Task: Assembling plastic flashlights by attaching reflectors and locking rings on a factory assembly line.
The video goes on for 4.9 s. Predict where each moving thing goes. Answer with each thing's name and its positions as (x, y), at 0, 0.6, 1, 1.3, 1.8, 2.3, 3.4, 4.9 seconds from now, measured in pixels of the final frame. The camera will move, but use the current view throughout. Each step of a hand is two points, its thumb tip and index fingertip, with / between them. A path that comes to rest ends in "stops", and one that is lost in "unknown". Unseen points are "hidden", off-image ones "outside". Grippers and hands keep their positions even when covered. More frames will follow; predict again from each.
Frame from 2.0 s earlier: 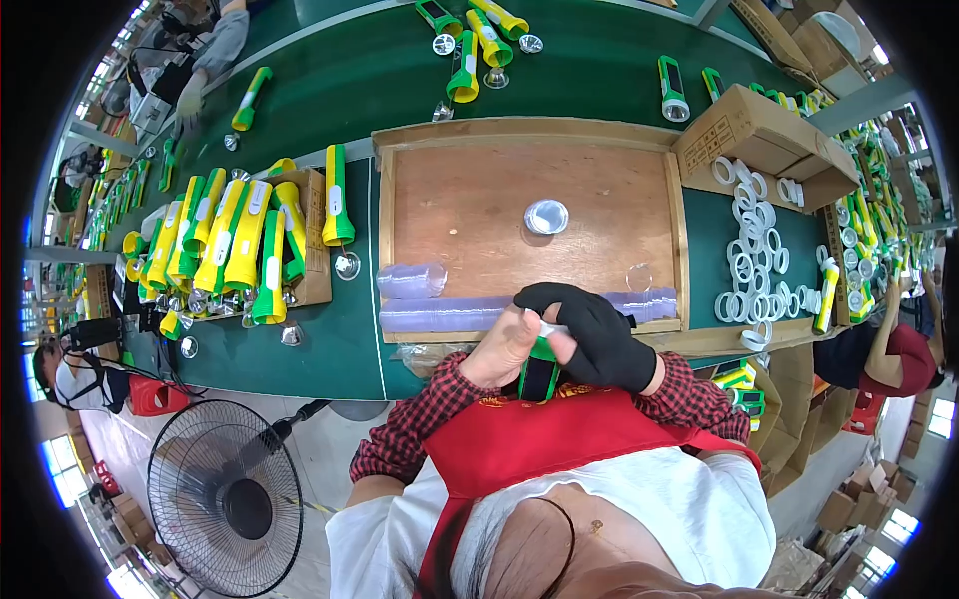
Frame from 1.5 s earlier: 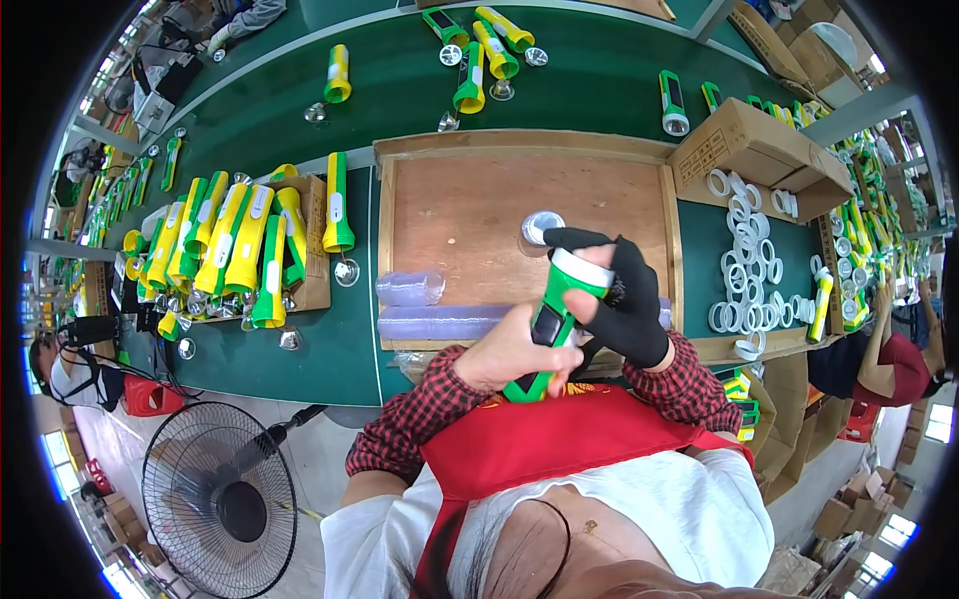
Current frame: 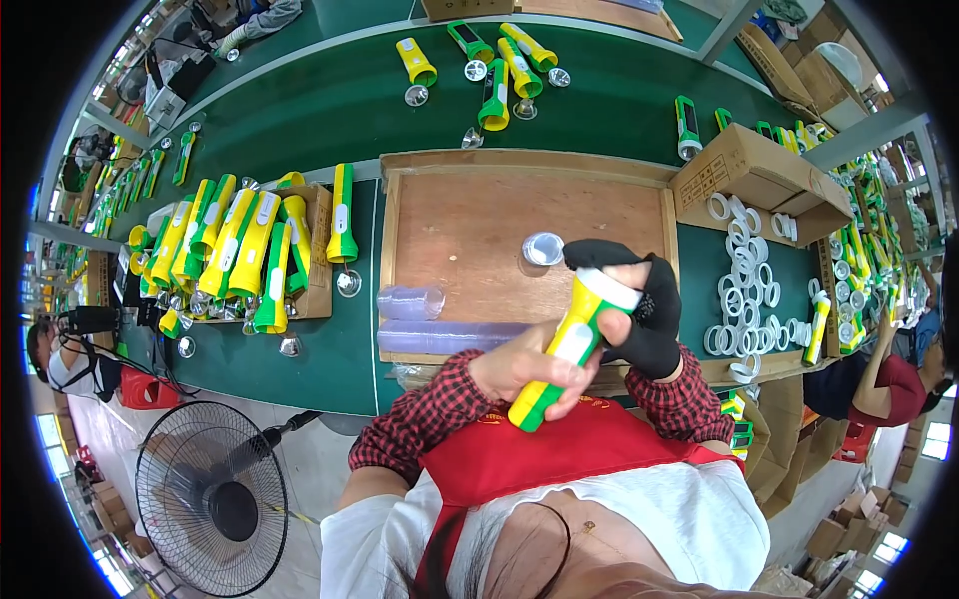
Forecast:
green and yellow flashlight: (569, 347) (553, 283) (544, 270) (547, 298) (552, 282) (547, 251) (551, 239) (693, 128)
green and yellow flashlight: (415, 61) (415, 61) (415, 61) (415, 61) (415, 61) (415, 61) (415, 61) (476, 38)
green and yellow flashlight: (469, 40) (469, 40) (469, 40) (469, 40) (469, 40) (469, 40) (469, 40) (502, 45)
green and yellow flashlight: (529, 45) (529, 45) (529, 45) (529, 45) (529, 45) (529, 45) (529, 45) (563, 44)
green and yellow flashlight: (518, 67) (518, 67) (518, 67) (518, 67) (518, 67) (518, 67) (518, 67) (571, 75)
white locking ring: (608, 288) (592, 241) (590, 237) (594, 242) (598, 230) (590, 212) (596, 185) hidden
left hand: (586, 373)/(586, 359) (550, 296)/(529, 264) (539, 290)/(530, 259) (568, 319)/(561, 282) (570, 300)/(551, 271) (542, 271)/(529, 245) (575, 248)/(556, 226) (516, 66)/(490, 60)
right hand: (601, 312)/(602, 272) (560, 245)/(571, 232) (559, 240)/(573, 228) (596, 227)/(571, 233) (607, 200)/(573, 218) (590, 202)/(576, 208) (599, 165)/(578, 183) (559, 68)/(574, 63)

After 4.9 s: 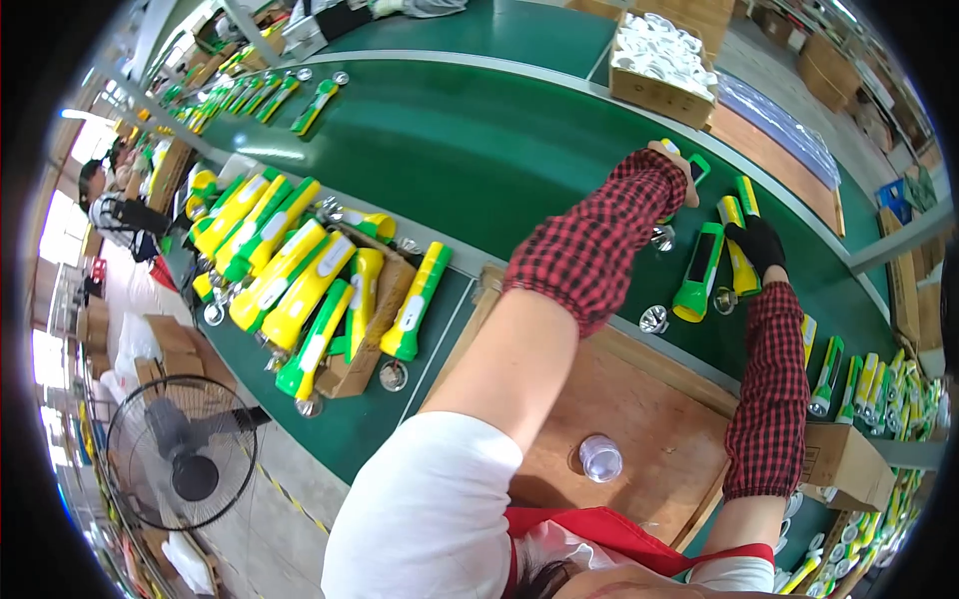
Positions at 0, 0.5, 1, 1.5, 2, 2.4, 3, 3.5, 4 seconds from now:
green and yellow flashlight: (698, 271) (698, 271) (698, 271) (722, 284) (708, 282) (528, 542) (508, 598) (510, 577) (525, 576)
green and yellow flashlight: (667, 153) (364, 307) (364, 294) (366, 324) (405, 318) stops
green and yellow flashlight: (689, 177) (442, 280) (402, 344) (408, 330) (427, 353) stops
green and yellow flashlight: (748, 207) (637, 185) (469, 297) stops
green and yellow flashlight: (739, 247) (651, 244) (453, 322) (429, 267) hidden hidden hidden hidden hidden
clear plastic lens: hidden hidden hidden hidden hidden hidden hidden (624, 436) (585, 515)
silver reflector: (653, 319) (653, 319) (653, 319) (687, 346) (718, 372) (619, 546) (541, 556) (539, 531) (559, 532)
left hand: (689, 201)/(665, 176) (484, 270)/(442, 273) (436, 340)/(393, 311) (448, 345)/(432, 284) (521, 400)/(537, 351) (574, 508)/(617, 470) (562, 533)/(570, 522) (552, 516)/(564, 506) (551, 506)/(569, 501)
right hand: (729, 227)/(744, 226) (671, 262)/(669, 210) (457, 331)/(422, 314) (675, 281)/(698, 260) (719, 301)/(732, 287) (613, 508)/(626, 458) (573, 548)/(572, 515) (628, 445)/(635, 438) (588, 527)/(597, 518)

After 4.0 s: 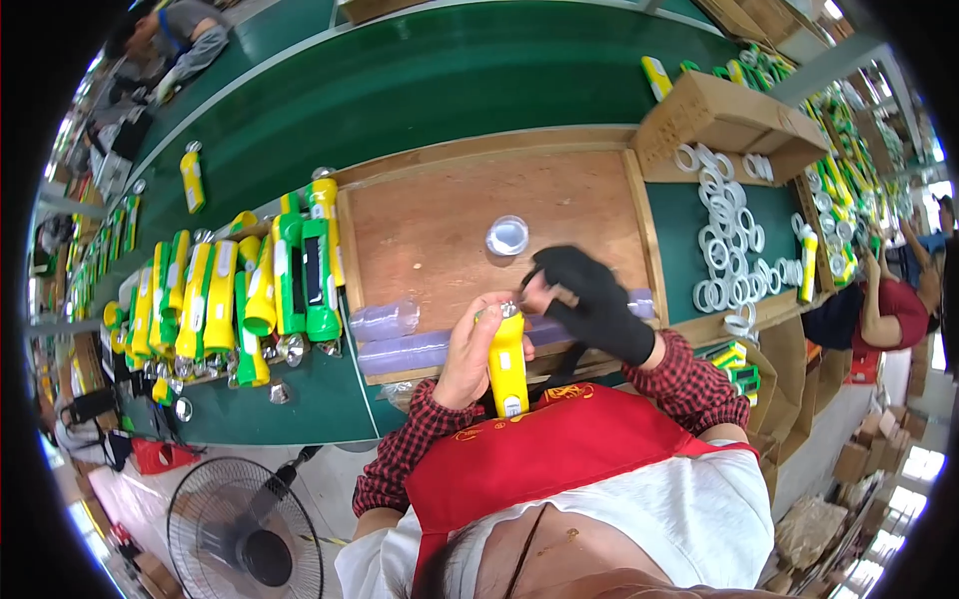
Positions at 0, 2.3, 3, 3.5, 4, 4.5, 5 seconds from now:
green and yellow flashlight: (506, 362) (522, 328) (487, 251) (555, 66) (562, 75) stops
green and yellow flashlight: (289, 270) (289, 270) (289, 270) (288, 259) (291, 250) (483, 343) (506, 362)
white locking ring: hidden (564, 260) (514, 185) (544, 141) (575, 101) stops
left hand: (492, 305)/(511, 298) (544, 354)/(534, 327) (507, 273)/(473, 245) (303, 248)/(277, 245) (301, 243)/(263, 212) (476, 282)/(487, 269) (509, 312)/(511, 304)
right hand: (540, 300)/(539, 286) (529, 283)/(522, 234) (512, 156)/(500, 179) (560, 96)/(564, 78) (432, 158)/(428, 147) (499, 272)/(493, 259) (519, 223)/(526, 208)

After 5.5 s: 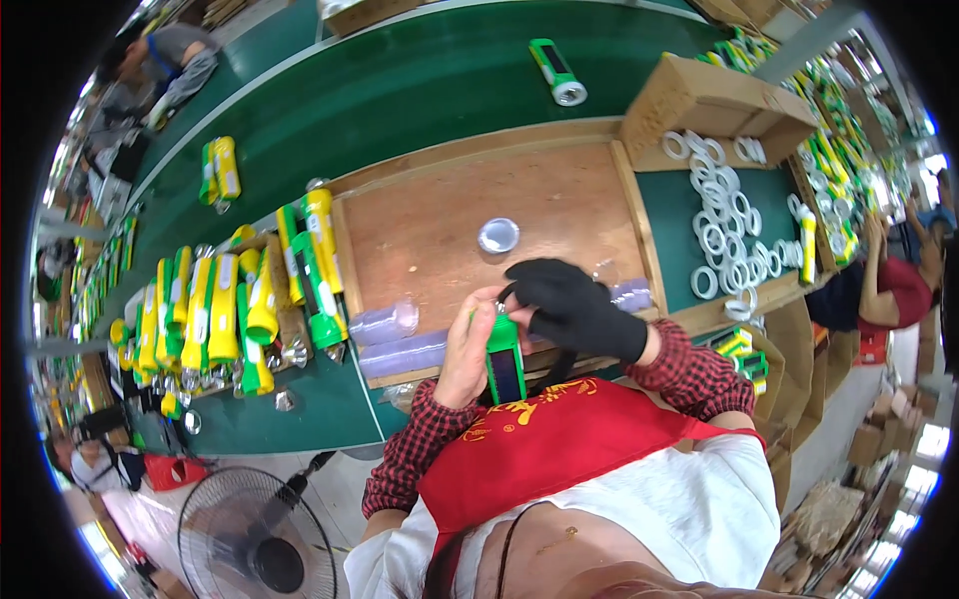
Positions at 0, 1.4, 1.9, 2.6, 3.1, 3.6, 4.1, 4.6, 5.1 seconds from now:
green and yellow flashlight: (503, 359) (510, 385) (497, 312) (478, 282) (536, 68) (550, 76) stops
green and yellow flashlight: (318, 289) (318, 289) (318, 289) (318, 289) (314, 272) (369, 264) (458, 330) (505, 364) (502, 365)
white locking ring: hidden (517, 345) (529, 254) (507, 225) (536, 158) (563, 100) stops
silver reflector: (337, 353) (337, 353) (337, 353) (337, 353) (361, 321) (392, 281) (435, 231) (499, 311) (496, 315)
left hand: (488, 303)/(505, 295) (482, 317)/(529, 308) (522, 338)/(510, 304) (504, 298)/(480, 270) (341, 269)/(302, 265) (411, 282)/(412, 230) (451, 277)/(465, 260) (503, 309)/(517, 295) (503, 314)/(510, 305)
right hand: (523, 313)/(518, 295) (510, 371)/(507, 336) (513, 289)/(502, 234) (494, 206)/(486, 224) (531, 90)/(542, 67) (446, 257)/(433, 253) (503, 265)/(489, 247) (522, 311)/(516, 300) (512, 219)/(520, 214)

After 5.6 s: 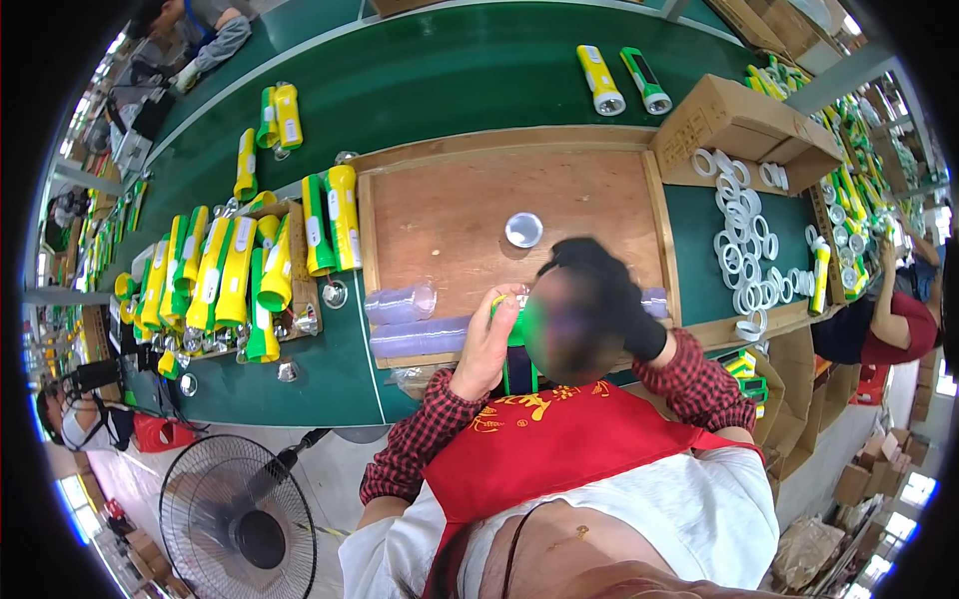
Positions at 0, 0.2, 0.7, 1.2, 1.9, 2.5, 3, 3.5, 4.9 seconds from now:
green and yellow flashlight: (518, 352) (530, 353) (525, 360) (521, 381) (537, 339) (518, 285) (541, 364) (525, 311) (650, 79)
green and yellow flashlight: (345, 216) (345, 216) (345, 216) (345, 216) (345, 216) (345, 216) (345, 216) (345, 216) (443, 273)
white locking ring: hidden hidden (727, 232) (517, 336) (559, 278) (557, 249) (586, 300) (550, 232) (663, 104)
clear plastic lens: (528, 279) (527, 309) (521, 322) hidden hidden hidden hidden hidden hidden
silver reflector: hidden hidden hidden (333, 164) (333, 164) (333, 164) (333, 164) (333, 164) (447, 177)
left hand: (510, 298)/(528, 292) (525, 305)/(536, 299) (535, 325)/(541, 311) (527, 344)/(553, 327) (568, 366)/(570, 351) (542, 299)/(524, 259) (561, 390)/(586, 373) (560, 320)/(560, 306) (478, 227)/(454, 206)
right hand: (553, 288)/(553, 272) (557, 322)/(558, 301) (718, 243)/(724, 232) (536, 350)/(529, 332) (546, 310)/(540, 267) (528, 267)/(539, 229) (559, 353)/(549, 302) (553, 225)/(525, 237) (472, 157)/(467, 184)

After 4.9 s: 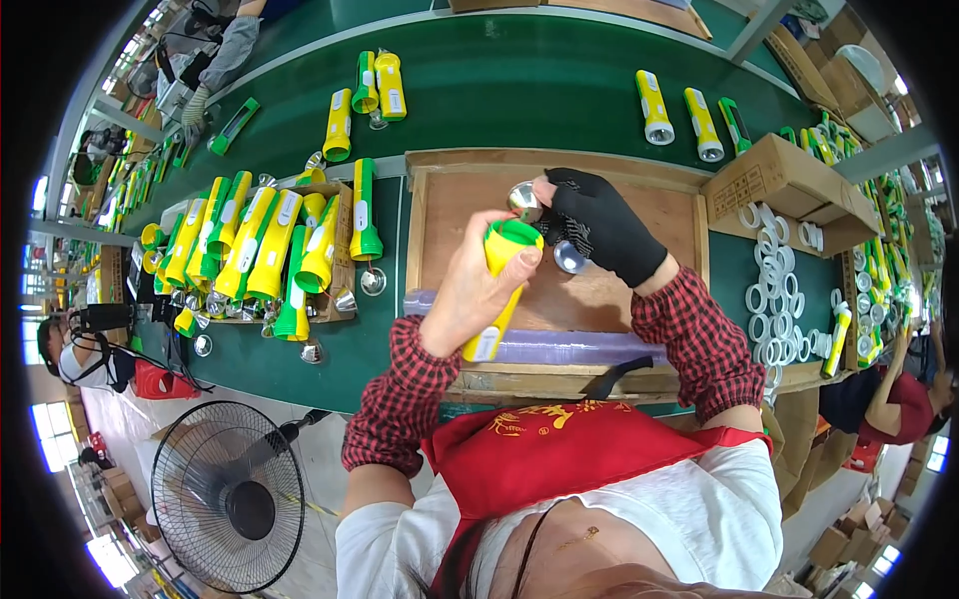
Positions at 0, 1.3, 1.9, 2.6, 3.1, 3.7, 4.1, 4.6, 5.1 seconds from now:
green and yellow flashlight: (499, 289) (574, 382) (558, 395) (556, 395) (595, 374) (592, 375) (577, 318) (576, 335) (567, 313)
white locking ring: hidden hidden (720, 309) (568, 357) (635, 306) (642, 311) (614, 279) (625, 297) (617, 270)
silver reflector: (524, 199) (586, 338) (566, 355) hidden hidden hidden hidden hidden hidden
left hand: (541, 251)/(515, 223) (578, 334)/(582, 325) (572, 355)/(580, 343) (547, 322)/(578, 327) (573, 403)/(608, 401) (595, 394)/(600, 381) (588, 347)/(568, 307) (582, 371)/(578, 340) (556, 334)/(553, 297)
right hand: (545, 180)/(532, 204) (611, 351)/(610, 320) (712, 316)/(727, 291) (560, 379)/(570, 347) (627, 344)/(639, 296) (612, 344)/(606, 303) (596, 292)/(599, 262) (589, 337)/(596, 286) (585, 286)/(591, 258)

